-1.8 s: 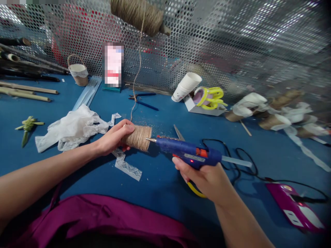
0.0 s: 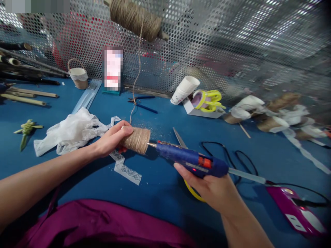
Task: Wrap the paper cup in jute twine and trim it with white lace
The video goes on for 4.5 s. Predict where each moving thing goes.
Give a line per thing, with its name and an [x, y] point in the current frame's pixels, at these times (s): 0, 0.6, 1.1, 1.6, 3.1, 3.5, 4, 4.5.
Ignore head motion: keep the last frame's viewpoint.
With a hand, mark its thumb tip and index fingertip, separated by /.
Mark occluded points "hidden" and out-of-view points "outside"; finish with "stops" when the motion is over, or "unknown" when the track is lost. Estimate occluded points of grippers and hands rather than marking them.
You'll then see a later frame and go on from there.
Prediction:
twine-wrapped paper cup: [137, 140] [137, 140] [137, 140] [138, 141] [143, 144] stops
blue hot glue gun: [192, 162] [192, 160] [192, 161] [194, 152] [191, 129] [192, 133] stops
short white lace strip: [122, 168] [122, 168] [122, 168] [122, 168] [122, 168] [121, 170] [126, 182] [130, 183]
left hand: [133, 128]/[131, 133] [133, 127]/[130, 132] [133, 128]/[130, 132] [134, 132]/[133, 132] [139, 156]/[141, 134] [120, 163]/[120, 161] [123, 179]/[122, 184] [126, 188]/[126, 190]
right hand: [176, 164]/[176, 167] [175, 164]/[176, 166] [175, 166]/[175, 167] [178, 157]/[186, 174] [188, 129]/[191, 132] [154, 165]/[157, 170] [139, 185]/[137, 171] [138, 184]/[139, 178]

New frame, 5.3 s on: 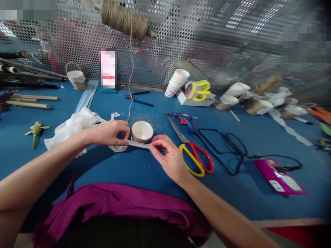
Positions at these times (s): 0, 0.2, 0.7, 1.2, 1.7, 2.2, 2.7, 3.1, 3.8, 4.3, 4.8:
twine-wrapped paper cup: [142, 132] [142, 132] [142, 132] [142, 132] [142, 132] [142, 132] [141, 133] [144, 141] [146, 147] [149, 143] [150, 144]
short white lace strip: [132, 143] [132, 141] [132, 140] [133, 139] [134, 138] [134, 138] [134, 137] [139, 133] [141, 137] [143, 136] [145, 138]
left hand: [128, 143]/[123, 142] [127, 141]/[121, 140] [128, 141]/[124, 139] [129, 139]/[123, 138] [130, 137]/[124, 136] [130, 136]/[124, 136] [132, 135]/[126, 134] [136, 136]/[129, 134] [137, 140]/[130, 138] [140, 140]/[131, 138] [141, 138]/[133, 138]
right hand: [150, 146]/[151, 148] [150, 144]/[150, 147] [151, 142]/[152, 145] [150, 141]/[152, 143] [150, 140]/[151, 142] [149, 139]/[151, 141] [150, 139]/[152, 137] [155, 134]/[157, 134] [160, 134]/[159, 138] [154, 143]/[158, 135] [155, 144]/[157, 132]

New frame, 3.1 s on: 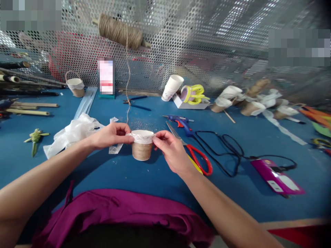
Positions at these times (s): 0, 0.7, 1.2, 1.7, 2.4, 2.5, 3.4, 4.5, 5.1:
twine-wrapped paper cup: [142, 145] [144, 151] [146, 147] [148, 148] [149, 150] [149, 150] [150, 152] [146, 150] [144, 152]
short white lace strip: [137, 137] [138, 141] [140, 140] [143, 142] [145, 146] [145, 148] [147, 145] [144, 144] [144, 142]
left hand: [134, 140]/[127, 139] [135, 144]/[128, 142] [138, 144]/[129, 142] [139, 142]/[131, 143] [142, 146]/[133, 146] [142, 147]/[134, 147] [143, 151]/[141, 133] [149, 149]/[142, 134] [150, 142]/[144, 130]
right hand: [152, 137]/[154, 138] [157, 138]/[156, 142] [151, 147]/[155, 139] [153, 148]/[154, 136] [153, 147]/[152, 138] [153, 146]/[152, 138] [146, 150]/[155, 139] [136, 160]/[148, 139] [134, 162]/[146, 141]

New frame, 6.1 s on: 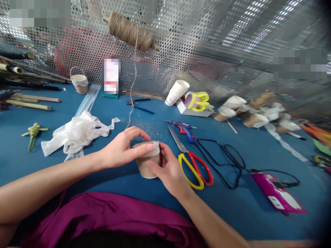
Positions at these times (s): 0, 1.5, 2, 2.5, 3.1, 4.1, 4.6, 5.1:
twine-wrapped paper cup: [148, 159] [153, 148] [144, 146] [142, 141] [142, 142] [141, 143] [140, 142] [144, 142]
short white lace strip: [153, 149] [154, 154] [146, 155] [143, 148] [144, 150] [145, 148] [146, 148] [150, 147]
left hand: [153, 147]/[149, 143] [150, 151]/[143, 151] [149, 146]/[150, 141] [143, 131]/[144, 138] [143, 130]/[145, 136] [140, 127]/[150, 139] [138, 125]/[148, 140] [151, 152]/[146, 141]
right hand: [146, 160]/[152, 144] [157, 151]/[157, 138] [148, 155]/[150, 136] [143, 154]/[147, 156] [142, 157]/[147, 161] [146, 156]/[150, 154] [145, 156]/[148, 155] [145, 156]/[147, 144]

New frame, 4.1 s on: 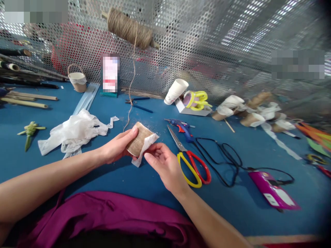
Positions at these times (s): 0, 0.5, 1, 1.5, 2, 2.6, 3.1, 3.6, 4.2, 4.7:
twine-wrapped paper cup: [140, 141] [139, 141] [143, 141] [138, 130] [137, 130] [135, 127] [135, 127] [135, 127] [136, 128] [137, 130]
blue hot glue gun: [182, 127] [182, 127] [182, 127] [182, 127] [198, 129] [191, 149] [188, 148] [189, 149] [190, 146] [189, 144]
short white lace strip: [144, 147] [145, 147] [149, 146] [137, 145] [135, 144] [133, 139] [133, 140] [133, 140] [135, 142] [135, 144]
left hand: [139, 126]/[149, 138] [137, 123]/[147, 138] [150, 150]/[145, 140] [142, 142]/[136, 123] [138, 138]/[135, 126] [136, 132]/[133, 122] [136, 133]/[132, 123] [136, 133]/[133, 123] [136, 136]/[135, 124] [137, 140]/[135, 124]
right hand: [145, 154]/[149, 153] [144, 155]/[147, 153] [144, 154]/[146, 143] [184, 121]/[183, 119] [182, 136]/[181, 137] [173, 154]/[171, 153] [174, 153]/[172, 155] [173, 153]/[175, 159] [176, 152]/[177, 161] [176, 150]/[176, 157]

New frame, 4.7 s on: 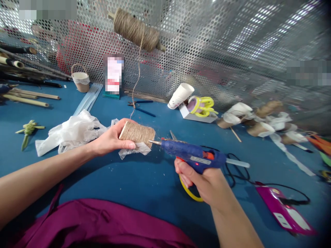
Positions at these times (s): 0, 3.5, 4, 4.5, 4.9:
blue hot glue gun: [194, 156] [199, 155] [201, 157] [203, 156] [205, 155]
left hand: [138, 147]/[136, 128] [136, 152]/[138, 129] [137, 153]/[139, 126] stops

